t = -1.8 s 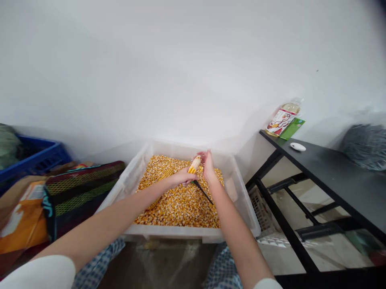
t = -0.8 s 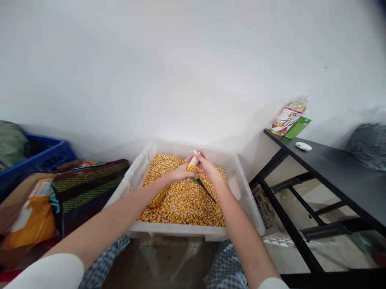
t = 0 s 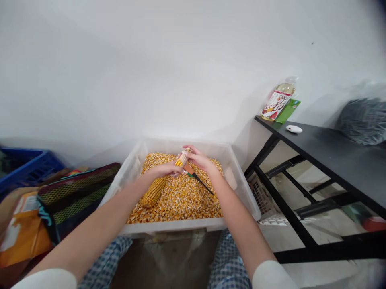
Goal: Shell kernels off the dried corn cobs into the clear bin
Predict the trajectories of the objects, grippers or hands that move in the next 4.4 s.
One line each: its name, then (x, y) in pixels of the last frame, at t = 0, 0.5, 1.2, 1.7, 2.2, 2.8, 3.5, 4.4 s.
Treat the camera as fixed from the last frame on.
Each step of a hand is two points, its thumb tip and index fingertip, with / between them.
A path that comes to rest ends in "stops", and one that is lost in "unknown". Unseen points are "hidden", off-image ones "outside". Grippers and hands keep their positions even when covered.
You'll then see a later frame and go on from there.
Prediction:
pale, mostly shelled corn cob: (182, 159) (178, 148) (194, 160) (193, 160) (192, 162) (188, 159) (183, 156) (181, 159)
left hand: (186, 172)/(181, 171) (177, 147)/(176, 149) (193, 170)/(192, 162) (195, 169)/(194, 168) (191, 169)/(189, 163) (193, 167)/(192, 164) (189, 164)/(184, 165) (183, 168)/(177, 170)
right hand: (185, 153)/(184, 149) (186, 149)/(188, 148) (208, 145)/(201, 150) (204, 142)/(194, 149) (207, 145)/(197, 150) (201, 142)/(193, 147) (180, 152)/(184, 147) (183, 148)/(183, 149)

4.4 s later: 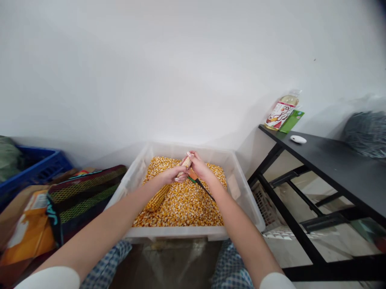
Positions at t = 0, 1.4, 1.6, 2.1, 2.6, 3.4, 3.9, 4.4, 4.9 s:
pale, mostly shelled corn cob: (186, 164) (183, 164) (183, 164) (183, 165) (183, 166) (180, 170) (171, 169) (166, 170) (167, 171)
orange-handled screwdriver: (198, 181) (198, 181) (198, 181) (198, 181) (198, 181) (198, 182) (197, 169) (173, 176) (175, 168)
left hand: (188, 173)/(182, 174) (182, 171)/(180, 173) (183, 170)/(179, 173) (185, 171)/(180, 174) (187, 163)/(180, 174) (182, 167)/(183, 164) (174, 167)/(170, 162) (170, 165)/(170, 164) (171, 159)/(171, 162)
right hand: (189, 153)/(189, 154) (187, 157)/(186, 155) (186, 159)/(186, 155) (187, 156)/(187, 156) (188, 160)/(187, 152) (189, 169)/(193, 171) (190, 164)/(193, 158) (179, 133)/(179, 138) (169, 159)/(173, 157)

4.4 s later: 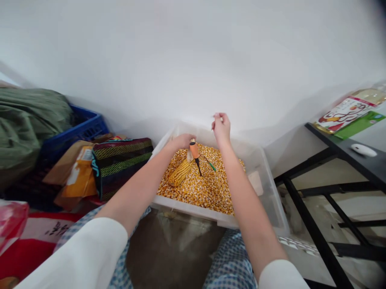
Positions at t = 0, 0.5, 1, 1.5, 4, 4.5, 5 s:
orange-handled screwdriver: (197, 158) (203, 151) (199, 155) (206, 148) (197, 153) (205, 144) (209, 143)
right hand: (216, 114)/(212, 121) (200, 140)/(202, 139) (191, 149)/(196, 149) (205, 139)/(212, 141) (196, 143)/(201, 142) (204, 136)/(209, 138) (208, 135)/(213, 135)

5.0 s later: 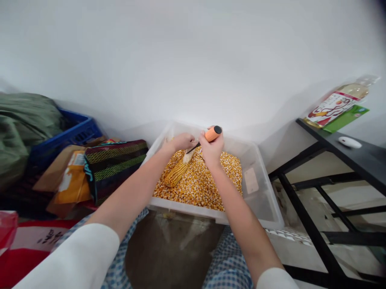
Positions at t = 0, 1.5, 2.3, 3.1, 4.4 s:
right hand: (201, 134)/(206, 134) (196, 136)/(201, 138) (200, 134)/(205, 137) (194, 138)/(199, 139) (197, 135)/(203, 137)

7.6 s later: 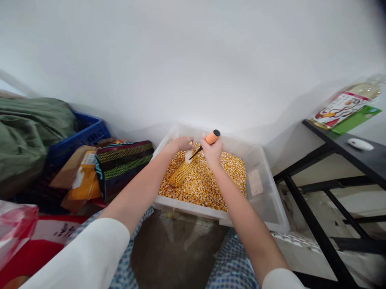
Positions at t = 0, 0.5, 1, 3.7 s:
pale, mostly shelled corn cob: (189, 153) (189, 155) (189, 155) (186, 143)
orange-handled screwdriver: (203, 145) (201, 145) (198, 147) (214, 143)
right hand: (198, 140)/(203, 141) (196, 139)/(201, 141) (193, 141)/(199, 142) (218, 133)/(220, 133)

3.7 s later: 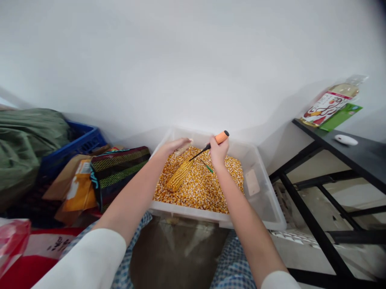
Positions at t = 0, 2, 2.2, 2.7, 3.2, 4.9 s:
pale, mostly shelled corn cob: (183, 148) (184, 158) stops
orange-handled screwdriver: (209, 146) (194, 151) (192, 151) (194, 149) (193, 149) (189, 152)
right hand: (213, 136)/(215, 137) (190, 144)/(196, 146) (188, 144)/(194, 146) (189, 143)/(195, 145) (185, 145)/(192, 146) (185, 145)/(191, 147)

